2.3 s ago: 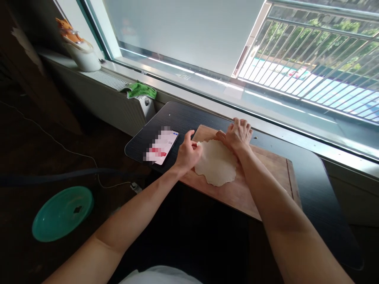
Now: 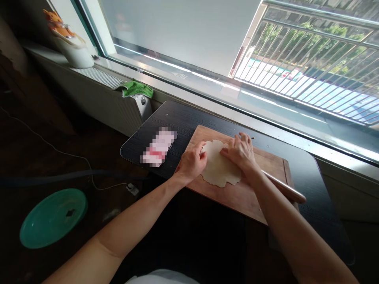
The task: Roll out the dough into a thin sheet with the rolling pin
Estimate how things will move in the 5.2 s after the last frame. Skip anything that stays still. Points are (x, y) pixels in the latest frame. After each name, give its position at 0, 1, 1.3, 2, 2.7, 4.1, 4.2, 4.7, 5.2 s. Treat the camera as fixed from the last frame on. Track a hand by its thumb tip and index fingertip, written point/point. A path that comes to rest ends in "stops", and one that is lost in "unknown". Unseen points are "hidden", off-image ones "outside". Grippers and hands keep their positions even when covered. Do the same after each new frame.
flat sheet of pale dough: (219, 163) (219, 163) (215, 165) (220, 164) (220, 162) (221, 173) (220, 173) (223, 173) (223, 172)
wooden rolling pin: (264, 175) (262, 174) (259, 181) (258, 165) (257, 163) (257, 179) (256, 182) (261, 173) (260, 175)
left hand: (203, 152)/(206, 142) (207, 149)/(205, 151) (206, 151)/(204, 153) (204, 150)/(205, 151) (202, 151)/(204, 140) (206, 153)/(200, 132) (205, 150)/(203, 131) (206, 154)/(207, 137) (205, 154)/(208, 138)
right hand: (224, 147)/(226, 141) (228, 141)/(228, 139) (222, 149)/(223, 144) (230, 133)/(232, 132) (228, 135)/(230, 129) (260, 165)/(254, 165) (256, 164)/(251, 160) (235, 135)/(239, 133) (231, 139)/(234, 135)

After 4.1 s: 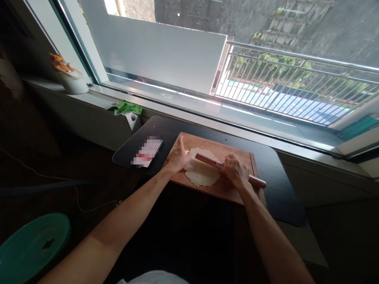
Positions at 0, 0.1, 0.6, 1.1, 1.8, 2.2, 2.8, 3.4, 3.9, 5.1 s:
wooden rolling pin: (230, 170) (230, 172) (233, 164) (232, 166) (231, 165) (231, 164) (227, 169) (226, 163) (225, 165) (226, 158)
left hand: (187, 153)/(182, 137) (187, 150)/(184, 136) (188, 154)/(188, 140) (187, 154)/(188, 141) (187, 154)/(188, 142) (187, 154)/(188, 142) (187, 154)/(188, 142) (187, 154)/(188, 142) stops
right hand: (230, 157)/(228, 159) (227, 157)/(225, 156) (210, 137)/(214, 136) (207, 140)/(211, 138) (205, 137)/(208, 136) (202, 141)/(205, 141) (198, 143)/(197, 142) (205, 135)/(207, 134) (204, 136)/(207, 135) (214, 133)/(215, 134)

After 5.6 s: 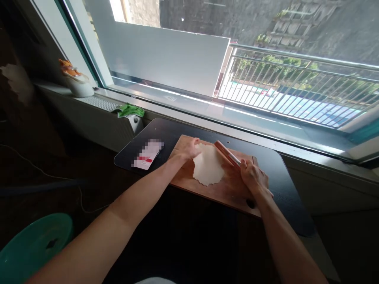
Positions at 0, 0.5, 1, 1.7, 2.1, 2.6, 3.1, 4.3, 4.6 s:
flat sheet of pale dough: (208, 164) (201, 162) (195, 164) (200, 161) (201, 162) (194, 163) (199, 165) (197, 165) (198, 162)
wooden rolling pin: (243, 169) (225, 168) (227, 172) (228, 165) (228, 165) (223, 170) (227, 171) (217, 171) (221, 165)
left hand: (199, 151)/(200, 141) (185, 157)/(184, 140) stops
right hand: (243, 159)/(243, 164) (217, 154)/(217, 157) (202, 146)/(203, 143) (208, 142)/(209, 141) (211, 140)/(213, 138) (200, 143)/(203, 138) (198, 142)/(204, 137) (193, 140)/(197, 136) (195, 139)/(199, 135)

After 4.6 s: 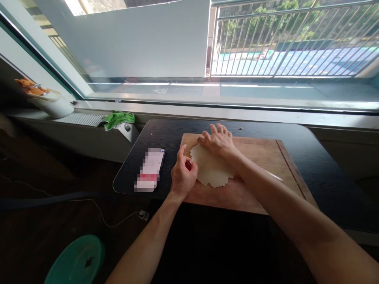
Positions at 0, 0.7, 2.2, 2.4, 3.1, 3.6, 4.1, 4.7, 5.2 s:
flat sheet of pale dough: (212, 165) (214, 163) (210, 168) (211, 164) (213, 160) (212, 166) (210, 173) (213, 168) (212, 169)
wooden rolling pin: (240, 160) (241, 157) (233, 165) (235, 158) (249, 151) (253, 164) (258, 172) (253, 158) (254, 167)
left hand: (193, 162)/(186, 145) (192, 162)/(185, 144) (192, 162)/(186, 144) (193, 162)/(186, 144) (195, 149)/(190, 135) (190, 157)/(185, 141) (190, 158)/(188, 144) stops
right hand: (200, 136)/(204, 129) (203, 131)/(208, 123) (194, 135)/(197, 125) (195, 133)/(201, 123) (230, 147)/(227, 143) (221, 144)/(219, 141) (212, 148)/(210, 141) (219, 137)/(218, 131) (207, 143)/(208, 136)

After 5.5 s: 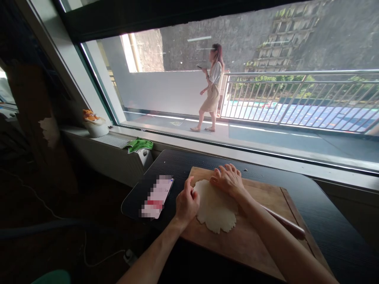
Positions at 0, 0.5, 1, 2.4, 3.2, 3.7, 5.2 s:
flat sheet of pale dough: (216, 206) (214, 207) (214, 211) (224, 204) (219, 209) (218, 211) (220, 204)
wooden rolling pin: (258, 207) (254, 208) (249, 216) (269, 207) (253, 210) (253, 211) (248, 195)
left hand: (193, 192)/(193, 177) (193, 193)/(193, 178) (194, 192)/(193, 178) (209, 198)/(204, 175) (202, 199)/(201, 181) (202, 199)/(201, 182) (199, 195)/(199, 182)
right hand: (212, 178)/(215, 175) (212, 175)/(214, 169) (204, 176)/(206, 168) (265, 211)/(260, 204) (211, 181)/(213, 174) (212, 177)/(212, 177) (216, 170)/(218, 167)

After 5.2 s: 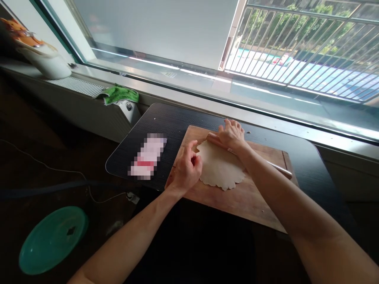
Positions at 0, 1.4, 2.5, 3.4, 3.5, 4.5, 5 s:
flat sheet of pale dough: (220, 165) (217, 170) (216, 158) (223, 168) (222, 168) (225, 173) (224, 172)
wooden rolling pin: (249, 156) (246, 165) (261, 162) (269, 169) (266, 176) (269, 170) (265, 170)
left hand: (198, 155)/(198, 142) (198, 156)/(199, 141) (206, 149)/(192, 123) (207, 151)/(199, 129) (204, 153)/(201, 132) (203, 159)/(203, 141) (203, 159)/(202, 141)
right hand: (218, 129)/(221, 126) (208, 131)/(211, 123) (259, 156)/(259, 156) (276, 163)/(270, 160) (273, 168)/(267, 167) (229, 138)/(229, 129) (227, 135)/(230, 125)

